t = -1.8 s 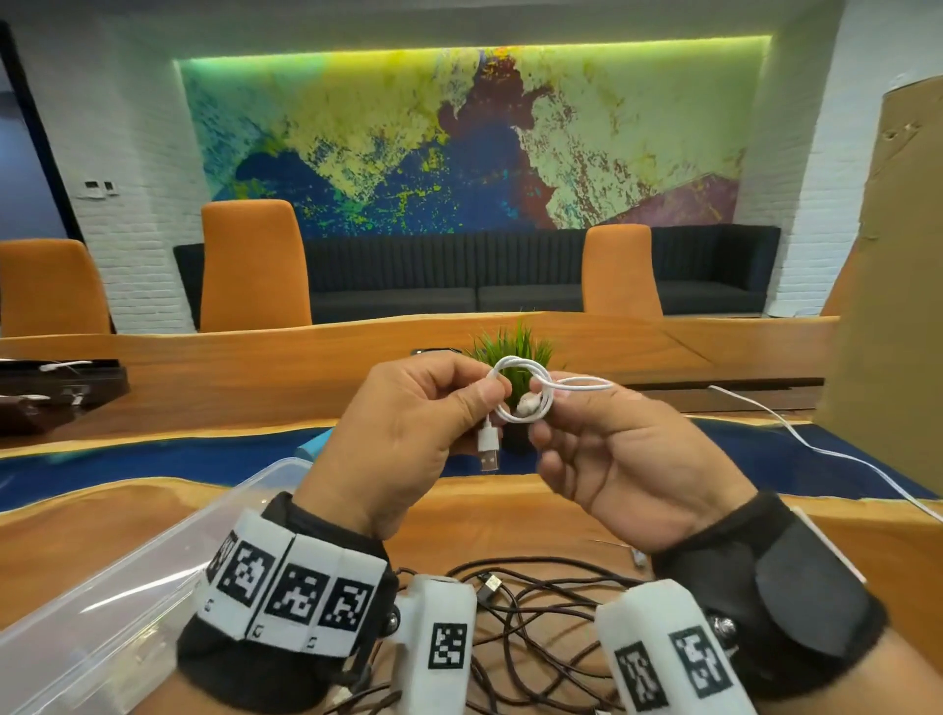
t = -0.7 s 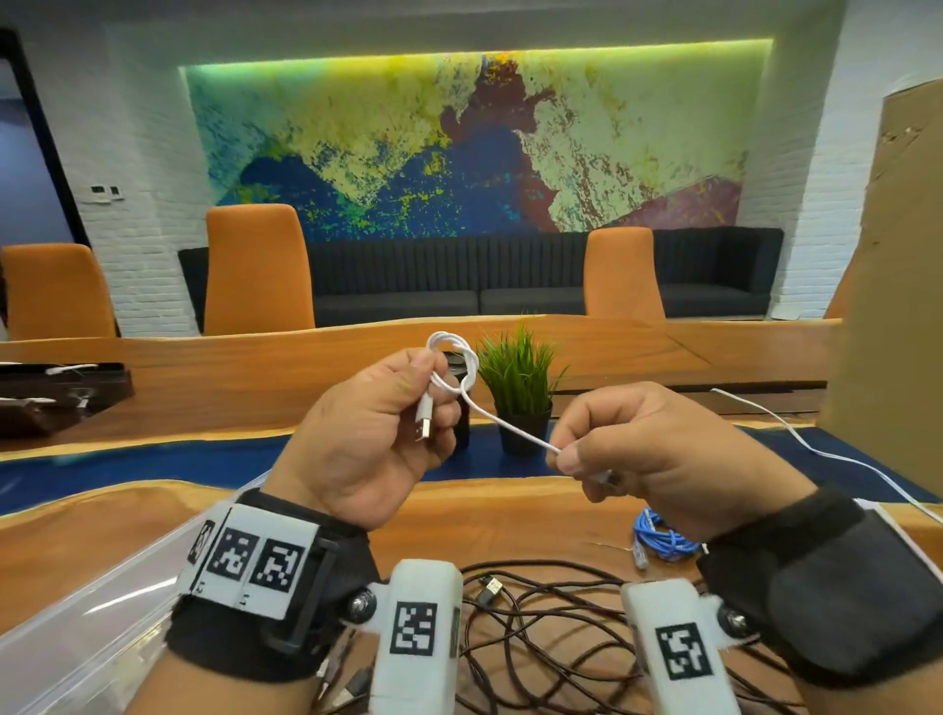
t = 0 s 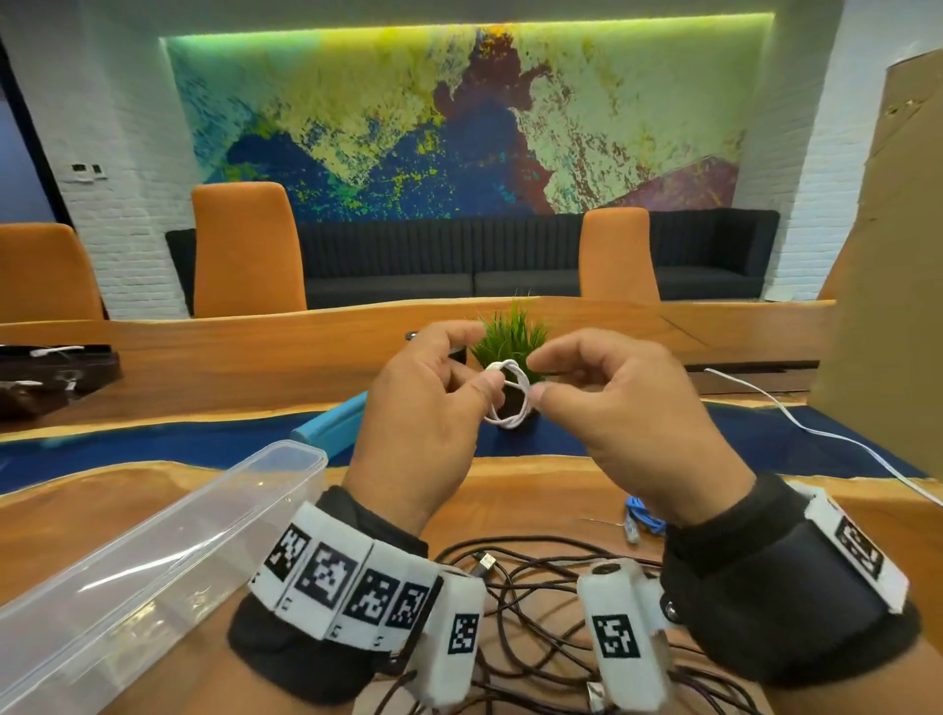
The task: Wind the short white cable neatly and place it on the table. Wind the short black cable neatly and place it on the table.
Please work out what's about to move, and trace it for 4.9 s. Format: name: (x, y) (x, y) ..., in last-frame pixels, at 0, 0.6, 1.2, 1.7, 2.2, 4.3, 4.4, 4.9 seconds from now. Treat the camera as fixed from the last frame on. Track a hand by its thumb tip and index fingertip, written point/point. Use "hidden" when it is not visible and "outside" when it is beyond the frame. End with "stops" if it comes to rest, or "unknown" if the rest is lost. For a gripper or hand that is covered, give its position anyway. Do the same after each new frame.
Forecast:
short white cable: (508, 394) (526, 416) (528, 407) (528, 408) (561, 450) (578, 506) stops
short black cable: hidden hidden hidden hidden hidden (640, 153) (716, 188) (572, 400)
left hand: (495, 368)/(491, 331) (516, 401)/(528, 397) (514, 380)/(527, 376) (512, 382)/(526, 386) (487, 388)/(492, 383) (474, 365)/(495, 390) (490, 332)/(517, 368) (473, 316)/(502, 334)
right hand: (531, 388)/(526, 374) (549, 380)/(531, 397) (540, 395)/(526, 393) (519, 409)/(531, 420) (573, 434)/(564, 440) (891, 221)/(889, 243) (797, 328)/(824, 337) (585, 366)/(535, 359)

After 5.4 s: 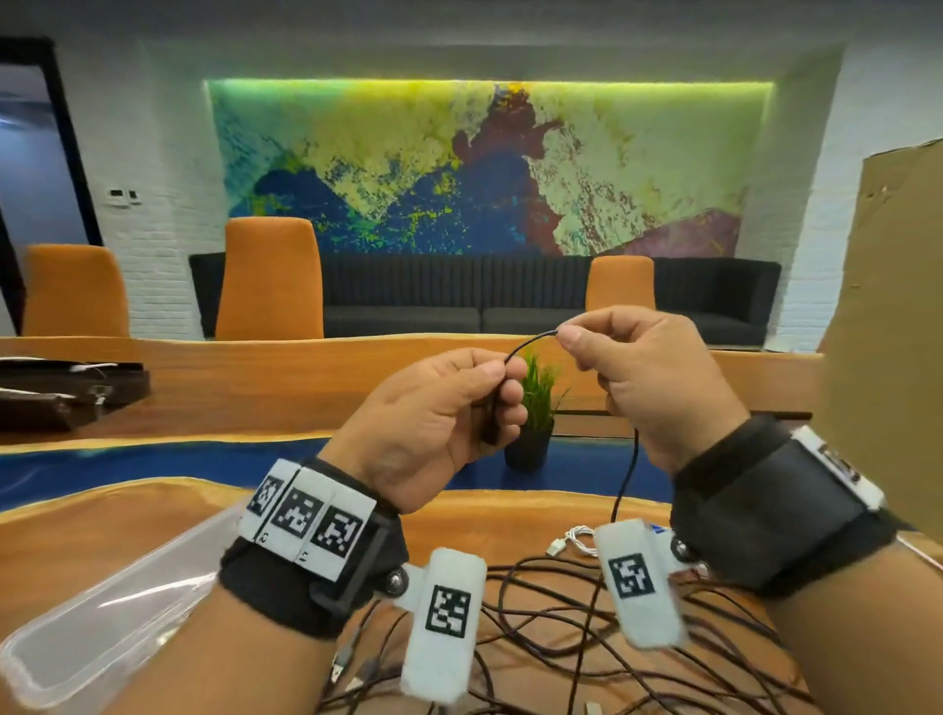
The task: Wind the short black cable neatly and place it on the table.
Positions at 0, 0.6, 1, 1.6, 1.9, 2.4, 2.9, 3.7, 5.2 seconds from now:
short black cable: (557, 333) (504, 399) (557, 399) (541, 402) (544, 383) (508, 384) (548, 405) (516, 390) (530, 387)
left hand: (501, 367)/(527, 376) (492, 358)/(519, 356) (537, 414)/(565, 424) (529, 393)/(551, 424) (518, 378)/(541, 395) (483, 363)/(504, 382) (531, 399)/(532, 383) (484, 387)/(488, 378) (501, 386)/(503, 372)
right hand: (567, 326)/(559, 335) (511, 435)/(495, 436) (580, 363)/(581, 366) (555, 390)/(551, 397) (558, 383)/(531, 376) (569, 384)/(546, 380) (556, 375)/(538, 375) (588, 383)/(571, 382) (563, 383)/(538, 379)

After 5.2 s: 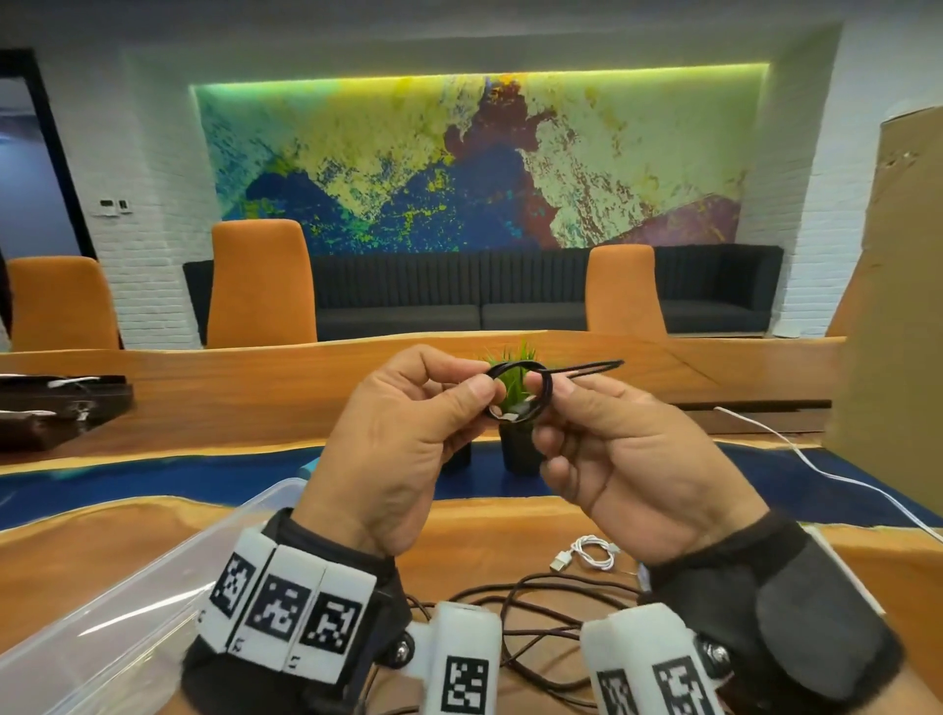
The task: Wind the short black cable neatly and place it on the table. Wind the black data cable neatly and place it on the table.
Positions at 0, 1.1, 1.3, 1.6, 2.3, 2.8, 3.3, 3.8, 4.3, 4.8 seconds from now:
short black cable: (520, 391) (521, 410) (508, 403) (514, 410) (512, 450) (525, 444) (521, 429) (614, 496) (616, 528) (619, 561)
black data cable: hidden hidden hidden hidden hidden hidden hidden hidden (555, 621) (518, 455)
left hand: (486, 390)/(488, 374) (489, 385)/(500, 381) (475, 381)/(484, 372) (495, 389)/(501, 381) (501, 423)/(507, 419) (507, 426)/(517, 417) (495, 416)/(503, 414) (499, 400)/(489, 377) (377, 346)/(391, 340) (486, 513)/(494, 486)
right hand: (559, 385)/(529, 381) (540, 401)/(525, 402) (539, 404)/(528, 404) (514, 423)/(511, 417) (539, 421)/(515, 414) (547, 417)/(533, 439) (533, 426)/(519, 409) (640, 477)/(623, 483) (534, 604)/(548, 600) (525, 461)/(526, 479)

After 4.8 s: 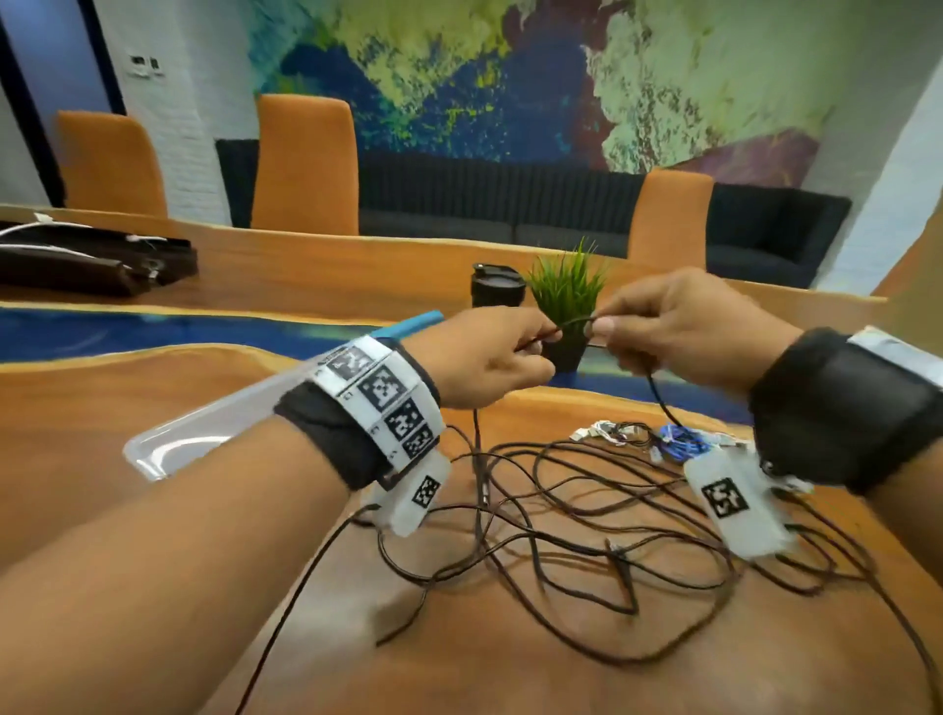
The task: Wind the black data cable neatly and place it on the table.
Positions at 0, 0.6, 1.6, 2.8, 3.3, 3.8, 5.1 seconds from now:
black data cable: (586, 320) (684, 173) (678, 208) (631, 165) (602, 172) (581, 159) (612, 236)
left hand: (553, 362)/(558, 347) (512, 188)/(549, 233) (726, 135)/(717, 169) (631, 146)/(661, 184) (604, 157)/(601, 195) (562, 72)/(591, 74) (603, 200)/(593, 203)
right hand: (593, 324)/(591, 339) (781, 208)/(750, 213) (682, 252)/(702, 279) (693, 94)/(684, 111) (634, 160)/(624, 182) (592, 220)/(577, 240) (632, 189)/(609, 193)

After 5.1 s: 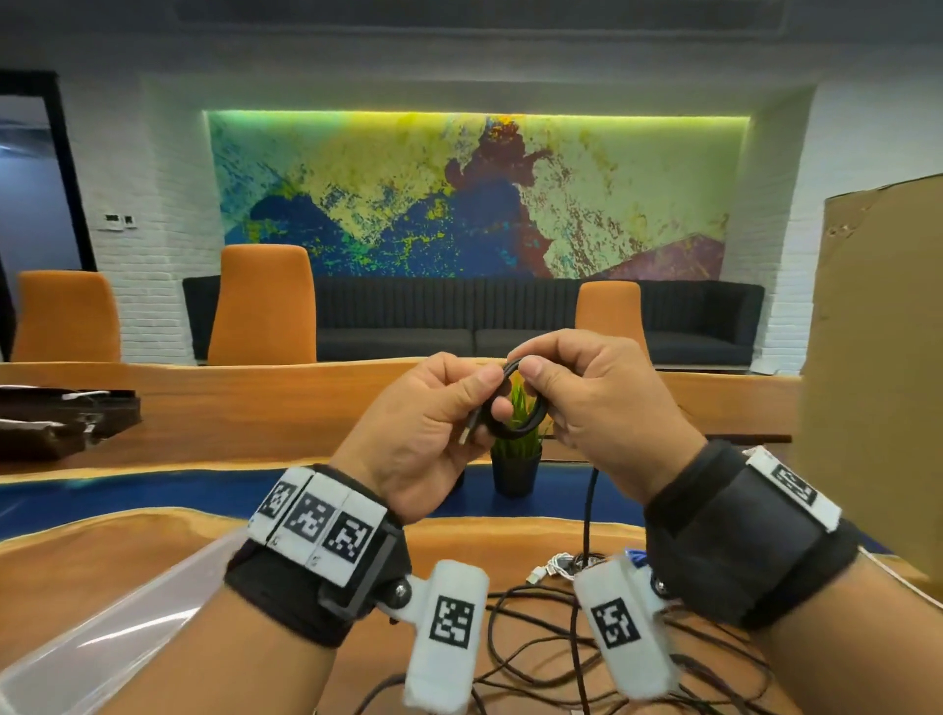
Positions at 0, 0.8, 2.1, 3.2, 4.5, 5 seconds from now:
black data cable: (514, 402) (521, 435) (507, 425) (503, 428) (418, 413) (397, 414)
left hand: (499, 374)/(491, 377) (496, 416)/(495, 415) (478, 404)/(475, 407) (470, 404)/(473, 405) (389, 398)/(406, 411) (374, 405)/(387, 400)
right hand: (527, 358)/(508, 362) (501, 459)/(500, 405) (587, 389)/(565, 387) (579, 393)/(554, 389) (700, 361)/(682, 361) (661, 392)/(649, 394)

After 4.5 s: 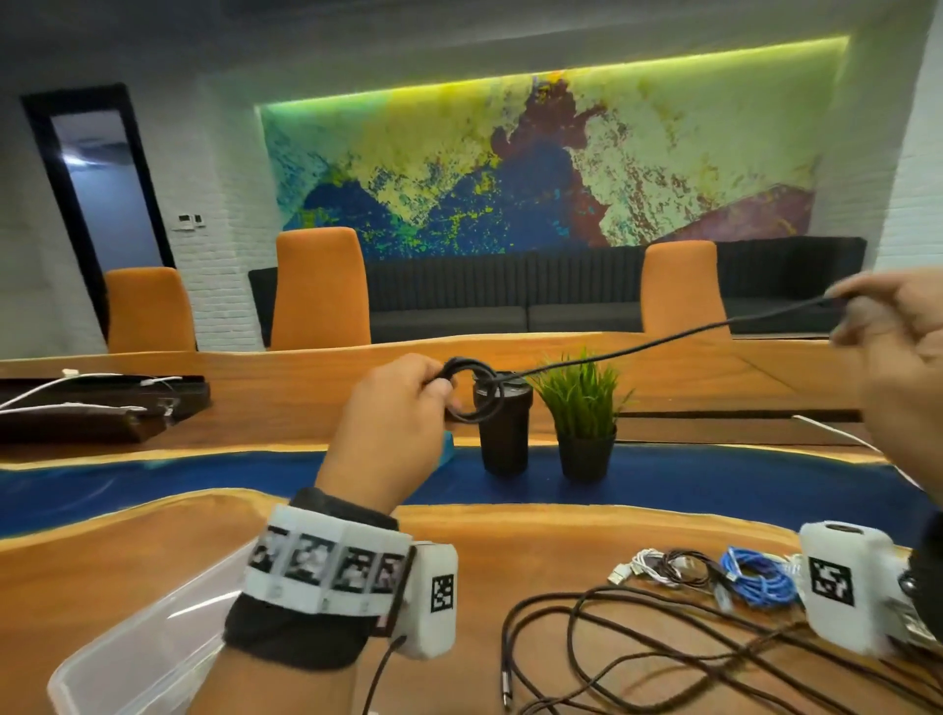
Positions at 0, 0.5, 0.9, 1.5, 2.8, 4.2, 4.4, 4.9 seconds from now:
black data cable: (474, 389) (450, 391) (601, 395) (618, 406) (555, 402) (527, 440) (613, 453) (611, 426)
left hand: (440, 373)/(460, 387) (424, 381)/(438, 375) (563, 404)/(587, 401) (575, 393)/(602, 381) (525, 383)/(549, 389) (507, 415)/(525, 429) (585, 436)/(608, 446) (581, 403)/(605, 394)
right hand: (857, 309)/(823, 312) (790, 355)/(769, 359) (696, 369)/(679, 368) (624, 440)/(591, 426) (688, 469)/(683, 477) (648, 438)/(644, 448) (677, 389)/(665, 387) (633, 411)/(599, 419)

